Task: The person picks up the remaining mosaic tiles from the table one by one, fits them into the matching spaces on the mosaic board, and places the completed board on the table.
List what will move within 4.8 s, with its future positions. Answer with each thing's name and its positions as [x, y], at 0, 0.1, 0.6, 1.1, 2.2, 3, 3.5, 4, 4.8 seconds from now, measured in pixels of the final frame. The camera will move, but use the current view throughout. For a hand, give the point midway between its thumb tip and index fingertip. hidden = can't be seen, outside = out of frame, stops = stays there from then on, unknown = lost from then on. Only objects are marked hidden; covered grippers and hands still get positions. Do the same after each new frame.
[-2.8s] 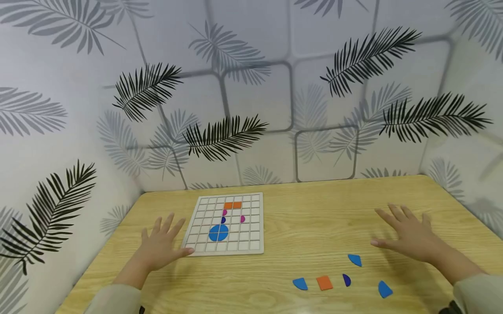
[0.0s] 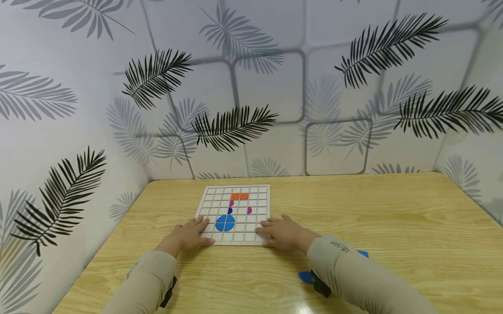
white grid mosaic board: [233, 215] [233, 214] [234, 215] [235, 216] [248, 219] [267, 219] [277, 221] [285, 221] [284, 222]

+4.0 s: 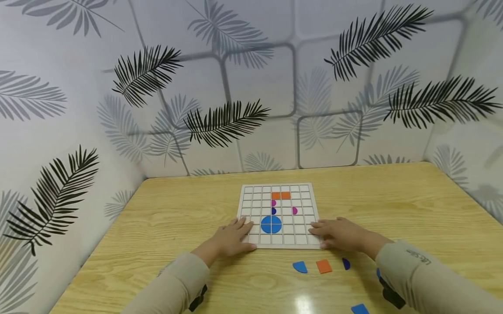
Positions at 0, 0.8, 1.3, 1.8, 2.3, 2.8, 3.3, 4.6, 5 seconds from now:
blue quarter-circle tile: [355, 245] [355, 245] [355, 245] [355, 245] [355, 245] [355, 245] [353, 245] [341, 237] [327, 230]
right hand: [311, 231] [313, 233] [322, 229] [332, 228] [341, 233] [345, 237] [346, 240] [336, 232] [323, 224]

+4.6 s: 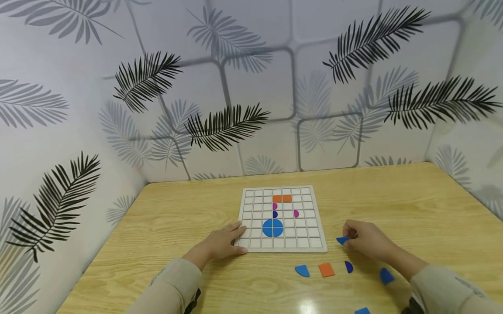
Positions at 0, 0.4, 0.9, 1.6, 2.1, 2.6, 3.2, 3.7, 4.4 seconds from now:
blue quarter-circle tile: [343, 240] [329, 233] [313, 232] [303, 231] stops
right hand: [338, 235] [325, 226] [309, 223] [299, 221] [296, 222] [295, 223] [295, 222] [298, 223] [317, 227]

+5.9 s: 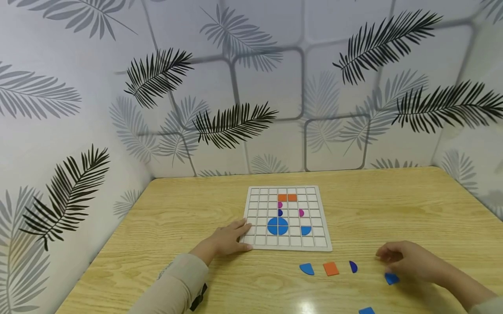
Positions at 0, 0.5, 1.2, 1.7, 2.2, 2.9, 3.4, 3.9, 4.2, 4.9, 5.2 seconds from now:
blue quarter-circle tile: [391, 278] [390, 277] [392, 275] [391, 273] [382, 260] [362, 248] [348, 243] [332, 236] [321, 232] [304, 225] [299, 226]
right hand: [370, 254] [378, 263] [380, 266] [377, 265] [368, 254] [352, 239] [340, 235] [326, 228] [318, 224] [300, 218] [295, 218]

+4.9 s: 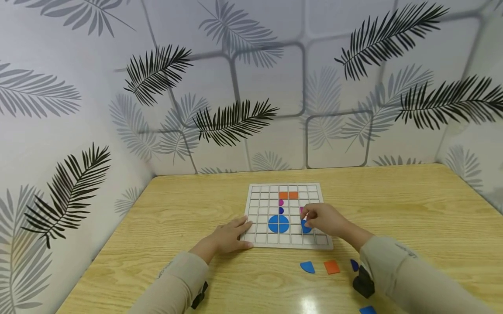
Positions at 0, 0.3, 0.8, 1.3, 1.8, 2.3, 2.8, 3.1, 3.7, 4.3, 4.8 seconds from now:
blue quarter-circle tile: [304, 223] [300, 224] [296, 227] stops
right hand: [301, 216] [296, 216] [292, 218] [291, 219] [291, 221] [292, 218] [298, 222] [296, 222] [293, 223] [292, 222] [295, 219]

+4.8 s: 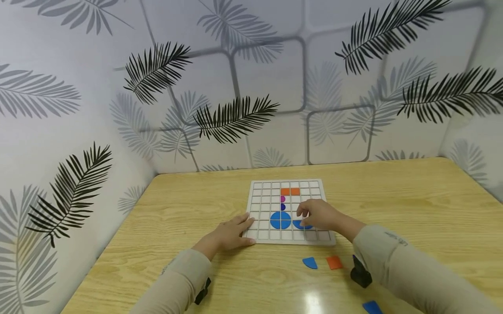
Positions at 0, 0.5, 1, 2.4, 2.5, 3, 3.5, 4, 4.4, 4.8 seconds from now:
blue quarter-circle tile: [372, 308] [372, 308] [372, 308] [370, 306] [370, 306] [368, 304] [369, 305] [355, 281] [342, 264] [328, 250]
right hand: [296, 215] [308, 221] [326, 236] [359, 297] [360, 297] [361, 295] [361, 294] [344, 270] [332, 253] [321, 238]

